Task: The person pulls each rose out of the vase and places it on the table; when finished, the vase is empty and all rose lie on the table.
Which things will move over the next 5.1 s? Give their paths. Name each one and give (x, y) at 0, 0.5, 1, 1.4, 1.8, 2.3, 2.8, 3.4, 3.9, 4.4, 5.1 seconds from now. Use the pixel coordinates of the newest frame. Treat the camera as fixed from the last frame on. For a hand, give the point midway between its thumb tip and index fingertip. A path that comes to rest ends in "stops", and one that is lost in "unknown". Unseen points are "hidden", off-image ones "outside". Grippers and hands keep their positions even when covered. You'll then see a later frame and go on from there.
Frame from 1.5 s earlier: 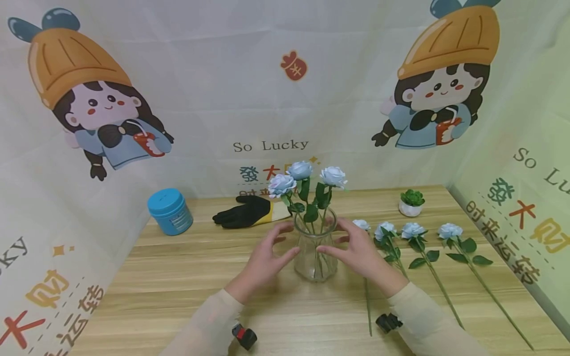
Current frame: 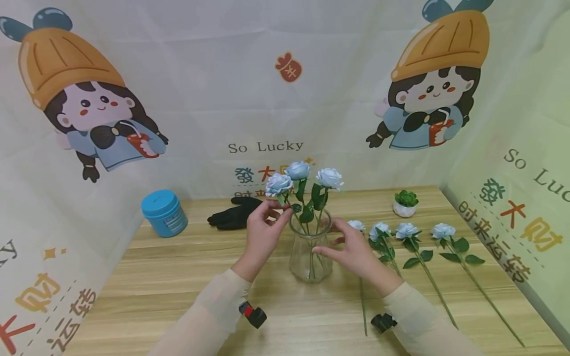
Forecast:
light blue rose: (289, 205) (288, 203) (280, 185) (263, 166) (245, 146) (234, 159) (244, 207) (250, 238) (255, 254) (256, 259) (256, 263)
left hand: (281, 207) (279, 204) (270, 188) (253, 165) (235, 145) (225, 155) (236, 199) (244, 231) (249, 243) (251, 248) (250, 241)

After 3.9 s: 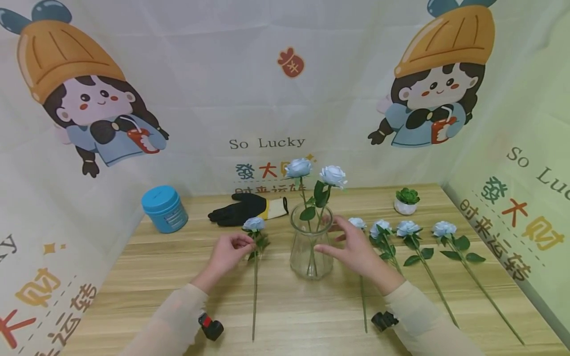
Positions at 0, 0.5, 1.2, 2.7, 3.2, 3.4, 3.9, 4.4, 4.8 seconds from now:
light blue rose: (304, 196) (304, 196) (304, 196) (304, 197) (306, 198) (305, 197) (302, 193) (298, 184) (288, 171)
left hand: (250, 240) (251, 245) (250, 238) (294, 195) (295, 195) (295, 194) (292, 190) (287, 182) (279, 170)

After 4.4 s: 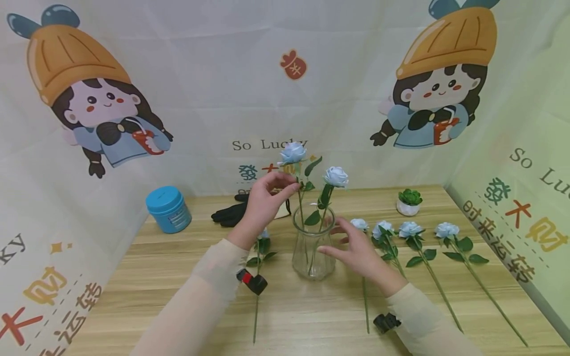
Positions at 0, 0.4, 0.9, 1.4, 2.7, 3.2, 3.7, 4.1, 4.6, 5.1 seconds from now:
light blue rose: (300, 185) (291, 172) (275, 160) (242, 144) (221, 238) (226, 255) (225, 259) (226, 259) (227, 254) (227, 254)
left hand: (290, 183) (281, 170) (267, 157) (235, 144) (218, 230) (223, 245) (223, 248) (222, 248) (244, 231) (295, 214)

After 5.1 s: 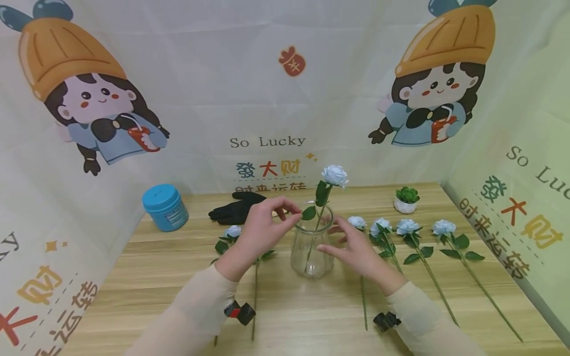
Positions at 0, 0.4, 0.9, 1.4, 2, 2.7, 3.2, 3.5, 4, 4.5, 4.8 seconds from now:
light blue rose: (325, 201) (325, 201) (319, 198) (320, 198) (320, 199) (317, 195) (311, 185) (302, 172) (283, 146) (257, 129) (240, 147)
left hand: (293, 212) (315, 209) (314, 200) (314, 199) (313, 197) (309, 192) (303, 182) (294, 171) (277, 147) (252, 131) (236, 146)

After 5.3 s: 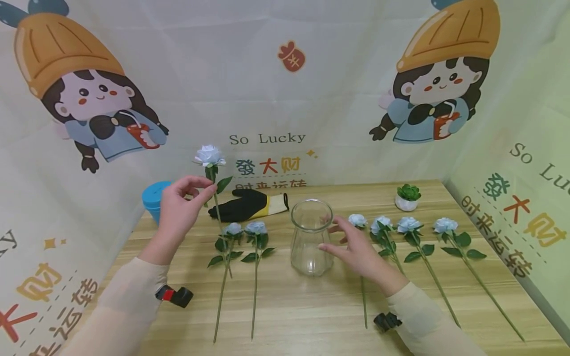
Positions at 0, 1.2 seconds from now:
light blue rose: (215, 188) (190, 253)
left hand: (213, 184) (191, 242)

